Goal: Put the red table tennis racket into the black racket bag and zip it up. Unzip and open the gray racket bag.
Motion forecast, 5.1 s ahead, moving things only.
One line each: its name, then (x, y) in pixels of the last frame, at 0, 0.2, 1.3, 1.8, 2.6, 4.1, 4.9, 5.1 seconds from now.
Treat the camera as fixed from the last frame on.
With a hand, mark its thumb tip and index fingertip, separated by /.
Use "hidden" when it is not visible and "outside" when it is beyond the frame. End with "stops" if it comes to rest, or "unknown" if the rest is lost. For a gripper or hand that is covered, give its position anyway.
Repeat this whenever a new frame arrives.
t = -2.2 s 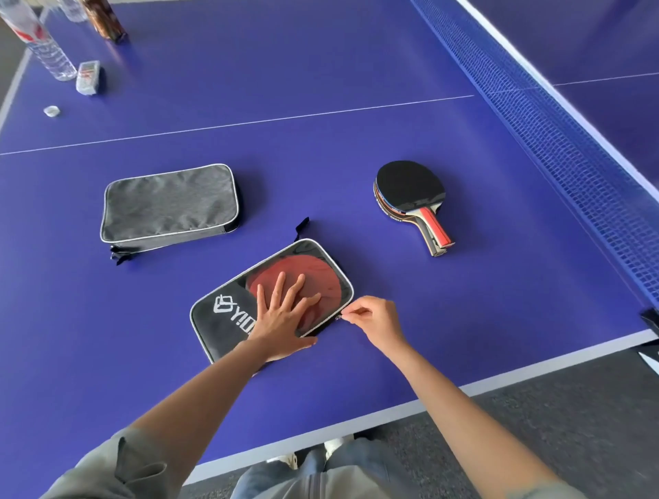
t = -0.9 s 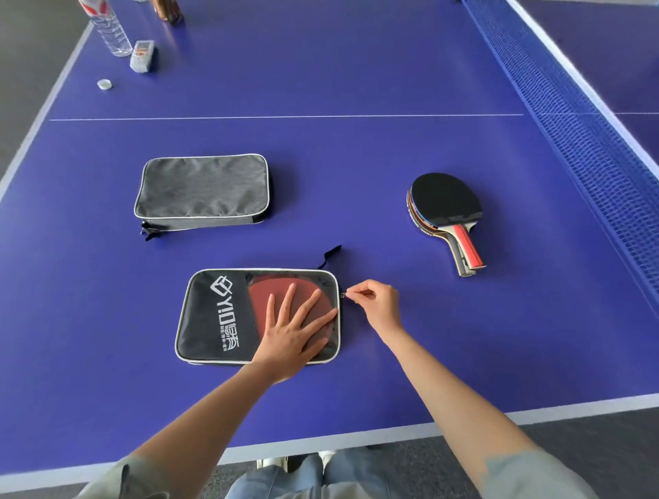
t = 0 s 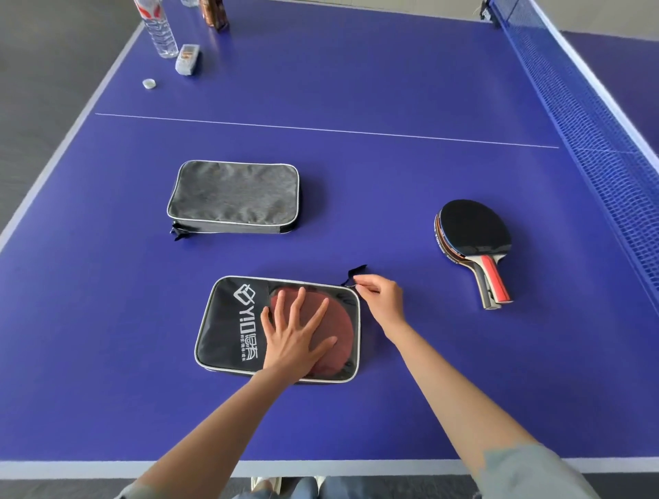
black racket bag with clear window: (279, 328) (279, 329) (165, 310) stops
gray racket bag: (235, 196) (235, 196) (235, 196) (236, 194) (280, 220) (362, 309) (366, 316) (364, 319)
left hand: (332, 335)/(327, 297) (299, 341)/(296, 303) (173, 296)/(174, 276) (187, 207)/(174, 196) (226, 228)/(210, 212) (287, 367)/(296, 365) (281, 343)/(292, 326) (270, 351)/(281, 353)
right hand: (358, 288)/(356, 281) (319, 326)/(326, 300) (192, 316)/(202, 281) (269, 210)/(288, 187) (315, 234)/(332, 218) (341, 335)/(344, 304) (295, 337)/(323, 299) (288, 355)/(295, 313)

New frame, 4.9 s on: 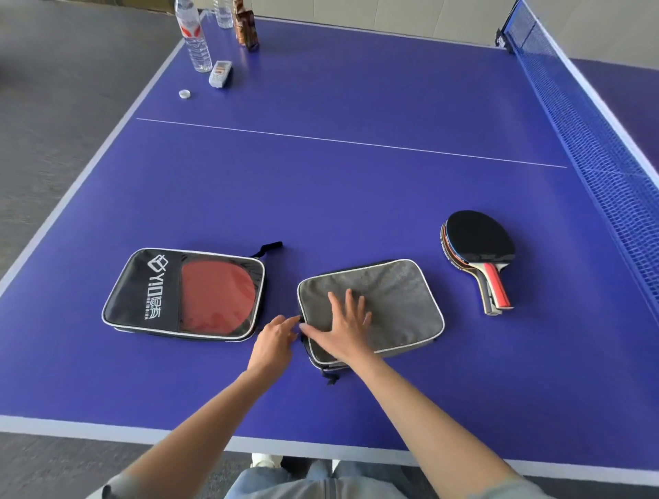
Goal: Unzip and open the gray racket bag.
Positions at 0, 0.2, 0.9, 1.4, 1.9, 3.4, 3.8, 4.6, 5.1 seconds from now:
gray racket bag: (371, 312) (368, 315) (370, 325) (369, 325) (363, 301) (384, 322) (385, 325) (379, 329) (378, 327)
left hand: (289, 331)/(300, 316) (278, 337)/(288, 340) (279, 327)/(296, 323) (279, 328)/(290, 330) (296, 314)/(303, 317) (297, 325)/(304, 318) (295, 333)/(304, 337) (312, 281)/(314, 279) (312, 343)/(311, 328)
right hand: (302, 326)/(330, 293) (295, 342)/(304, 303) (306, 352)/(315, 332) (309, 337)/(315, 340) (359, 356)/(358, 359) (345, 356)/(348, 337) (317, 336)/(320, 331) (322, 349)/(324, 348) (318, 361)/(318, 341)

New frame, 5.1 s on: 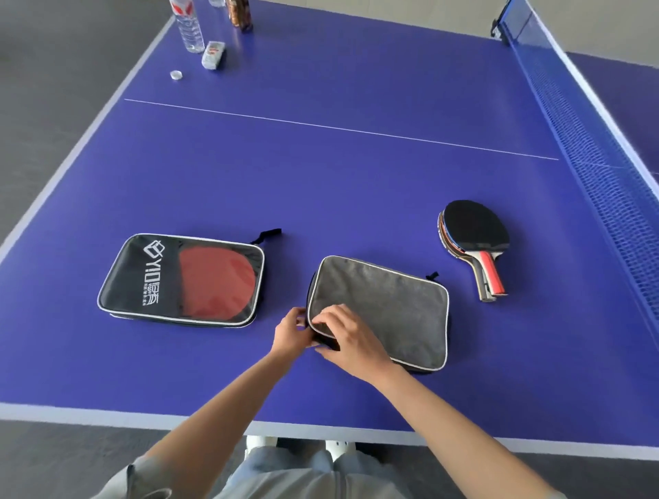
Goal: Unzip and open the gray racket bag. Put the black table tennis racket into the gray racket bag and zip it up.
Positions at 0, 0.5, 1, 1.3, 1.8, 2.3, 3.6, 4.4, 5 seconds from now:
gray racket bag: (379, 313) (368, 309) (357, 312) (348, 315) (345, 314) (351, 309) stops
stack of black table tennis rackets: (474, 239) (474, 239) (474, 239) (474, 239) (474, 239) (477, 236) (413, 262) (396, 288) (395, 290)
left hand: (313, 329)/(311, 314) (282, 310)/(292, 295) (267, 259)/(274, 249) (334, 314)/(332, 285) (356, 312)/(349, 285) (371, 314)/(362, 291) (371, 315)/(359, 280) (367, 314)/(352, 277) (345, 300)/(339, 268)
right hand: (321, 346)/(320, 326) (356, 255)/(357, 250) (422, 241)/(422, 235) (378, 303)/(378, 272) (374, 325)/(379, 296) (464, 278)/(500, 257) (413, 308)/(436, 286) (393, 309)/(423, 292) (374, 286)/(390, 261)

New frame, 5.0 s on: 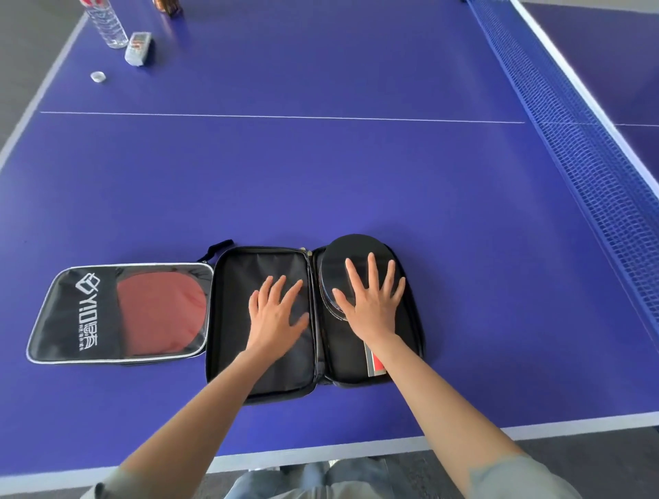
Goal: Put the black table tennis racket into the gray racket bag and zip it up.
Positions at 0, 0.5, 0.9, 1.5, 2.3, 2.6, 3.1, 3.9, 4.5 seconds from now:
gray racket bag: (314, 319) (314, 319) (314, 319) (354, 315) (370, 309) (370, 309) (356, 296) (349, 293) (348, 294)
left hand: (307, 310)/(298, 275) (249, 292)/(217, 270) (247, 283)/(225, 254) (295, 248)/(310, 237) (381, 303)/(379, 273) (342, 316)/(322, 289) (334, 301)/(314, 271) (284, 346)/(288, 336) (320, 321)/(297, 314)
right hand: (337, 290)/(351, 260) (336, 292)/(352, 262) (337, 291)/(352, 261) (351, 256)/(330, 271) (401, 276)/(399, 244) (375, 294)/(368, 268) (367, 288)/(374, 263) (321, 297)/(313, 270) (325, 292)/(315, 270)

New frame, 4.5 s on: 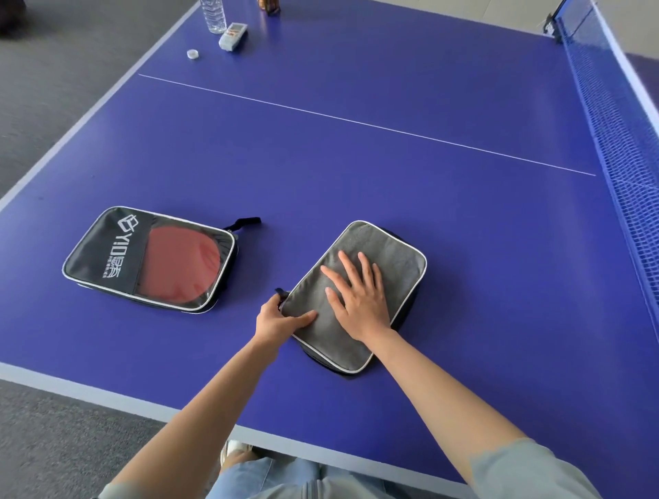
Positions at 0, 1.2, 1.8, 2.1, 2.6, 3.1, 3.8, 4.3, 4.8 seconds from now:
gray racket bag: (353, 297) (323, 294) (323, 295) (325, 295) (326, 298) (328, 298) (328, 294) (324, 295) (323, 288)
left hand: (318, 314)/(299, 302) (382, 294)/(368, 256) (382, 293)/(370, 255) (384, 292)/(370, 254) (384, 294)/(372, 255) (386, 333)/(388, 271) (384, 326)/(383, 271) (387, 324)/(387, 266) (378, 333)/(389, 271)
right hand: (330, 288)/(327, 264) (382, 240)/(359, 229) (370, 234)/(357, 235) (374, 231)/(379, 235) (396, 250)/(404, 255) (399, 251)/(395, 259) (401, 258)/(398, 256) (403, 262)/(404, 269) (406, 275)/(409, 282)

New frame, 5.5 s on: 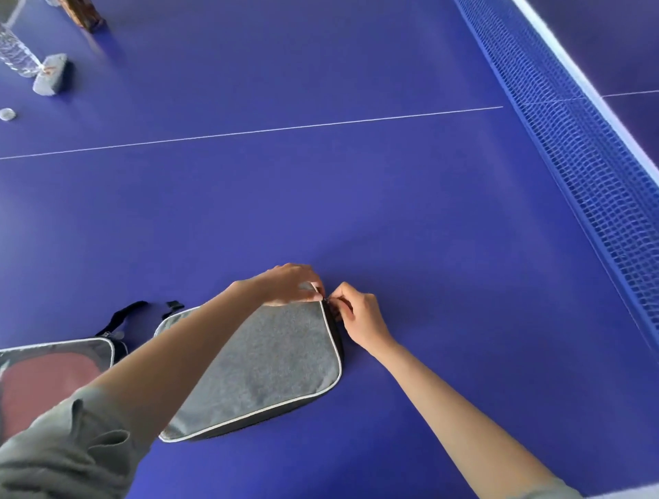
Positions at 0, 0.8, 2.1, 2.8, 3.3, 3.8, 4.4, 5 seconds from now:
gray racket bag: (247, 363) (244, 365) (239, 364) (256, 376) (252, 373) (252, 375) (250, 377) (257, 387)
left hand: (323, 294)/(324, 294) (320, 283)/(311, 285) (315, 285)/(309, 287) (325, 299)/(318, 294) (307, 278)/(299, 282) (288, 266)/(281, 275) (313, 299)/(299, 281) (302, 292)/(283, 280)
right hand: (337, 296)/(335, 304) (316, 328)/(324, 311) (338, 309)/(335, 316) (353, 326)/(351, 332) (328, 293)/(329, 299) (318, 295)/(321, 302) (321, 298)/(320, 301) (323, 322)/(322, 330)

